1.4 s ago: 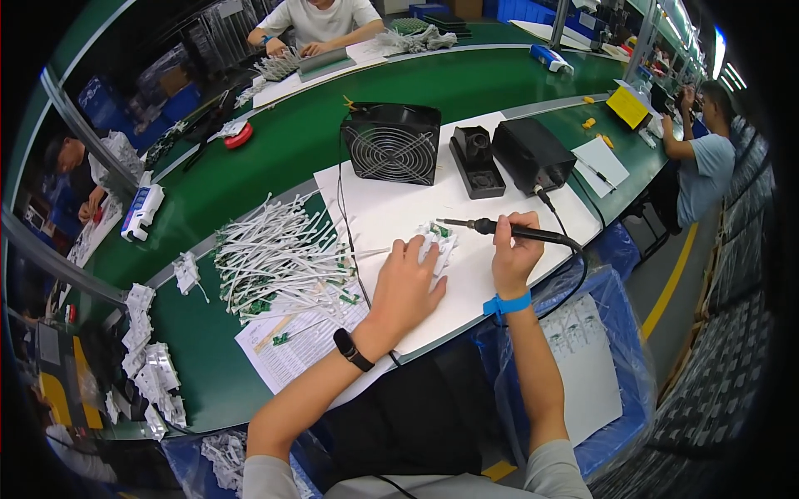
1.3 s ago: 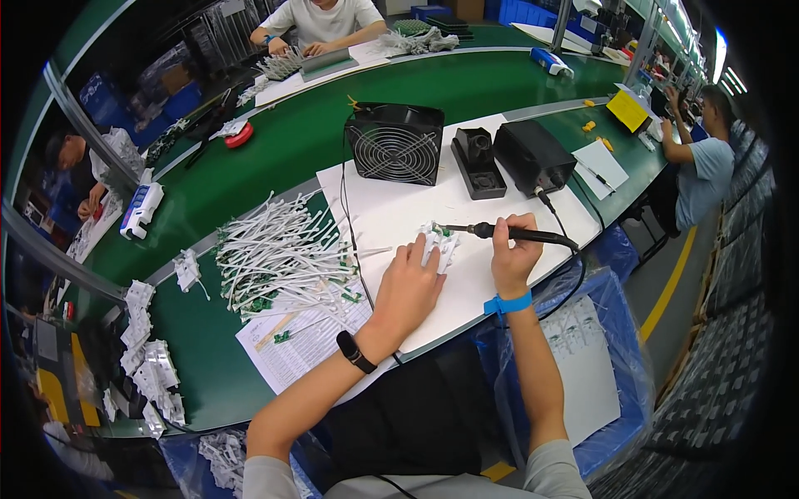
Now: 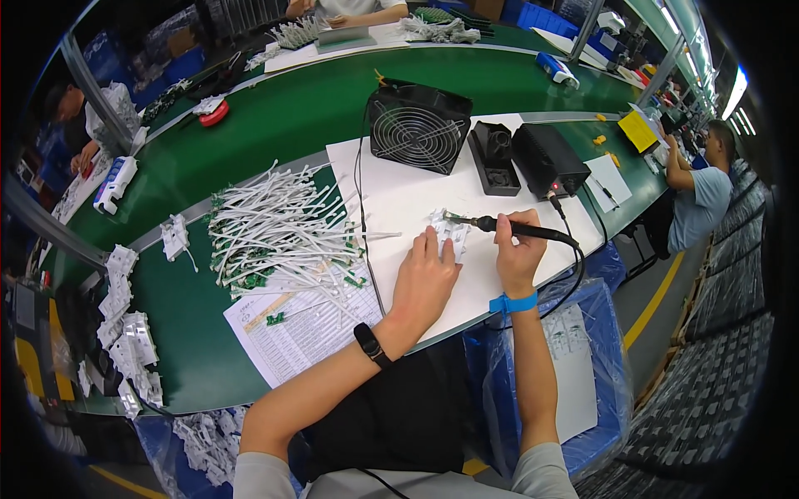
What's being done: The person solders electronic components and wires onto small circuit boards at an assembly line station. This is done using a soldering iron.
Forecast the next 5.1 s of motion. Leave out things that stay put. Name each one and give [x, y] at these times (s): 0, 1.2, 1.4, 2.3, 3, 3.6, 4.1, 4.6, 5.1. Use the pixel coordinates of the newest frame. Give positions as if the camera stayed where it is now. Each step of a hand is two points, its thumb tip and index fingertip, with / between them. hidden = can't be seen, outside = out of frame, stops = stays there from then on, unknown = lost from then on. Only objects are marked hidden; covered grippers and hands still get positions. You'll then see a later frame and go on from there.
black soldering iron: [504, 227] [521, 228] [519, 227] [542, 226] [514, 140] stops
white plastic housing with wired green board: [447, 235] [447, 231] [447, 231] [449, 233] [454, 232] [448, 226] [152, 245] [157, 257] [155, 260]
left hand: [454, 267]/[443, 241] [453, 266]/[443, 240] [453, 267]/[442, 240] [454, 266]/[445, 240] [458, 266]/[448, 241] [464, 262]/[451, 246] [155, 261]/[148, 257] [181, 262]/[161, 263] [132, 302]/[116, 292]
right hand: [497, 215]/[503, 222] [521, 212]/[521, 222] [520, 211]/[520, 222] [555, 209]/[550, 218] [506, 134]/[513, 138] [504, 179]/[509, 186] [467, 192]/[465, 198] [215, 215]/[218, 206] [216, 203]/[219, 198]

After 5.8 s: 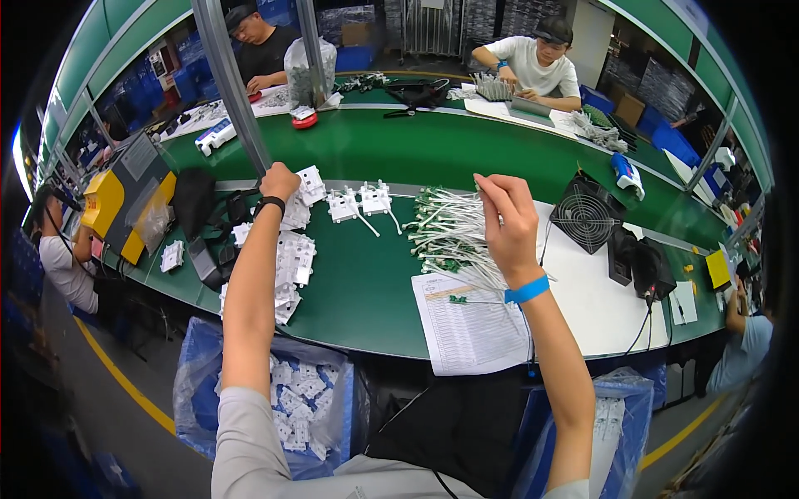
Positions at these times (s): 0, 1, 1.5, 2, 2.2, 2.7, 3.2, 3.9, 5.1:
white plastic housing: [287, 183] [458, 301] [452, 293] [452, 316] [451, 318] [452, 318] [457, 320] [489, 281] [562, 307]
small green circuit board with white cable: [479, 186] [487, 273] [509, 269] [470, 289] [464, 296] [469, 302] [479, 302] [510, 293] [573, 297]
left hand: [293, 177]/[282, 173] [427, 292]/[432, 295] [447, 271]/[453, 267] [446, 253]/[484, 302] [448, 256]/[484, 307] [466, 266]/[495, 307] [478, 267]/[485, 316] [505, 285]/[499, 282] [574, 299]/[567, 283]
right hand: [481, 193]/[477, 177] [490, 279]/[487, 279] [515, 273]/[506, 262] [484, 294]/[477, 282] [477, 301]/[471, 289] [477, 306]/[482, 298] [485, 311]/[488, 301] [528, 294]/[523, 295] [637, 243]/[637, 248]

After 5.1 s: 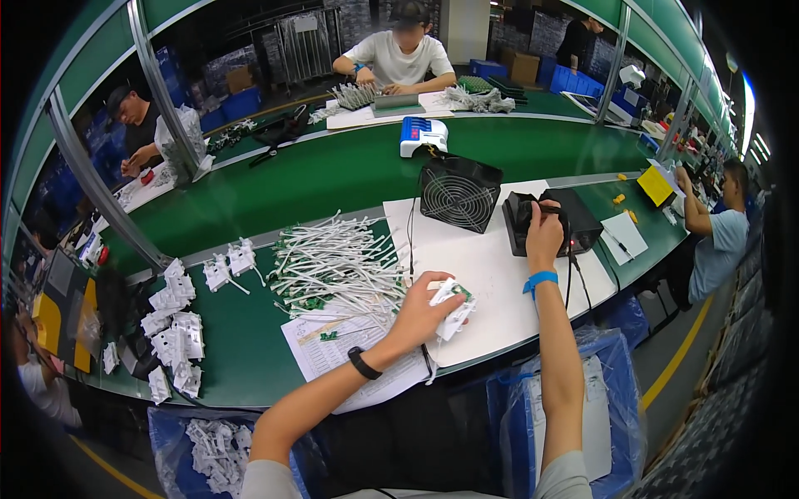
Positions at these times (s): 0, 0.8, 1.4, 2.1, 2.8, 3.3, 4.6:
black soldering iron: [542, 208] [545, 253] [530, 280] [520, 283] stops
left hand: [462, 296]/[452, 279] [463, 319]/[467, 298] [446, 318]/[463, 297] [447, 320]/[463, 298] [448, 320]/[462, 299] [438, 314]/[460, 294] [437, 312]/[457, 292]
right hand: [537, 201]/[540, 206] [536, 252]/[539, 248] [529, 272]/[534, 273] [514, 280]/[521, 281] [514, 280]/[521, 279] [519, 282]/[526, 281] [509, 289]/[516, 288]

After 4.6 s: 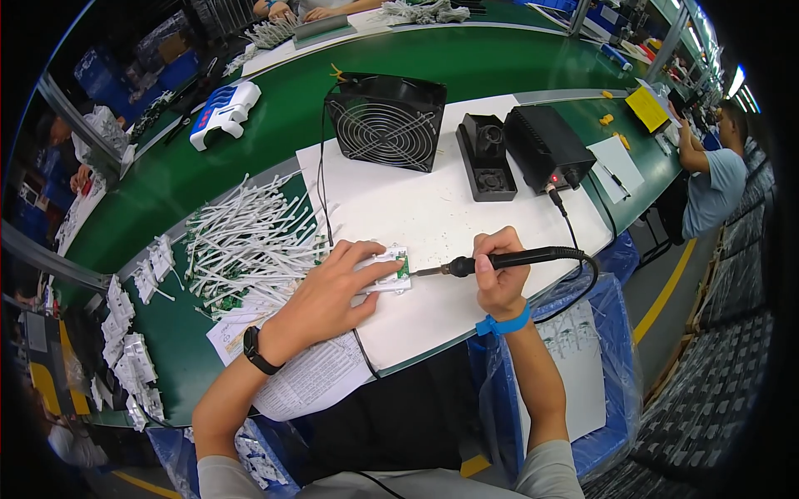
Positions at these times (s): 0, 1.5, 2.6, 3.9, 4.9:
black soldering iron: [487, 262] [512, 208] [496, 247] [517, 249] [529, 241]
white plastic housing: [388, 269] [413, 251] [424, 256] stops
small green circuit board with white cable: [402, 267] [416, 239] [427, 241] stops
left hand: [372, 294]/[396, 264] [421, 281]/[410, 251] [436, 290]/[425, 259] [428, 293]/[421, 262] [428, 293]/[421, 263]
right hand: [467, 257]/[478, 253] [501, 210]/[510, 200] [480, 239]/[488, 243] [507, 240]/[512, 246] [515, 234]/[520, 241]

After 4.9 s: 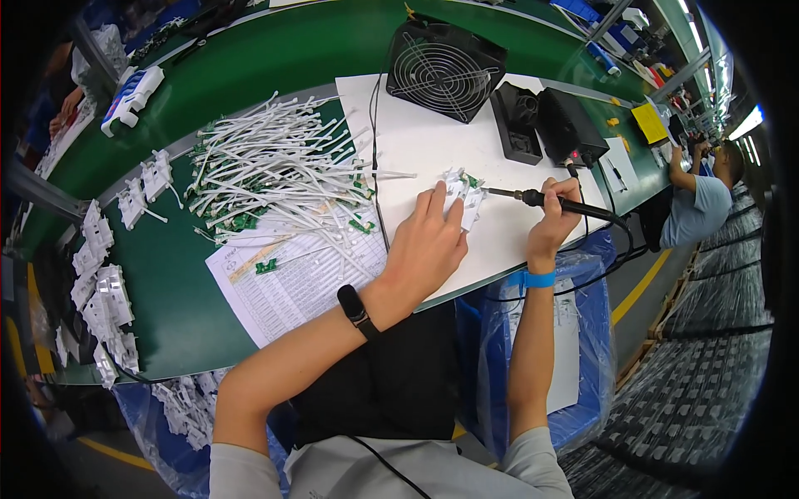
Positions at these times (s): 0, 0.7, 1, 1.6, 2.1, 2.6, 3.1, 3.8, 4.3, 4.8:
black soldering iron: [549, 202] [570, 127] [544, 110] stops
white plastic housing: [461, 198] [461, 197] [462, 198] [460, 200] [167, 202] [143, 241] stops
small green circuit board with white cable: [471, 181] [470, 180] [471, 181] [472, 183] [177, 174] [158, 207] [147, 231] stops
white plastic housing: hidden hidden hidden hidden [103, 310] [103, 310] [109, 298] [155, 290] [212, 296] [227, 300]
small green circuit board with white cable: hidden hidden hidden hidden hidden hidden hidden [223, 222] [235, 288] [249, 272]
left hand: [459, 233]/[456, 203] [457, 235]/[455, 201] [458, 236]/[456, 201] [453, 235]/[454, 202] [181, 232]/[159, 215] [160, 245]/[134, 237] [113, 303]/[93, 303] [178, 310]/[120, 257] [227, 314]/[189, 255] [249, 327]/[211, 261]
right hand: [547, 189]/[549, 197] [570, 117]/[571, 124] [531, 101]/[538, 104] [539, 141]/[540, 147] [543, 147]/[539, 152] [549, 141]/[543, 157] [430, 168]/[440, 177] [226, 233]/[226, 224] [236, 284]/[247, 282] [251, 285]/[255, 272]

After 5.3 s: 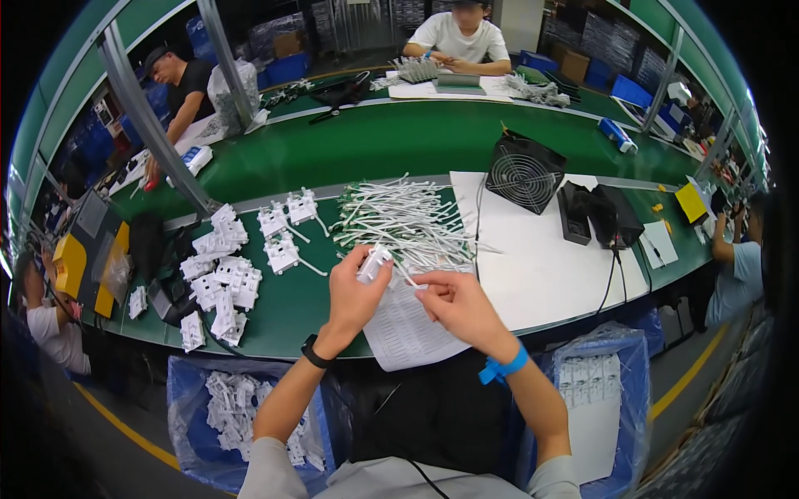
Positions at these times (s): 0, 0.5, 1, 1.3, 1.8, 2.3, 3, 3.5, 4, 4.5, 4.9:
black soldering iron: [593, 205] [593, 205] [594, 199] [617, 235] [595, 256] [577, 268] [575, 271] stops
white plastic housing: [376, 266] [441, 268] [482, 294] [523, 279] [518, 271] [515, 271] stops
small green circuit board with white cable: [391, 262] [460, 274] [494, 282] [531, 271] [528, 266] stops
left hand: [389, 261]/[381, 255] [451, 257]/[446, 250] [495, 286]/[488, 275] [527, 276]/[524, 252] [510, 288]/[525, 272] [504, 285]/[522, 271] [504, 285]/[522, 271] [505, 286]/[523, 272] [504, 286]/[522, 272] [499, 279]/[520, 264] [498, 278]/[521, 262]
right hand: [418, 294]/[412, 276] [497, 260]/[494, 266] [593, 194]/[595, 201] [619, 224]/[617, 226] [603, 246]/[600, 249] [578, 257]/[582, 259] [574, 261]/[580, 261] [575, 264]/[580, 263] [579, 263]/[584, 263] [576, 266]/[580, 265] [574, 266]/[577, 265]

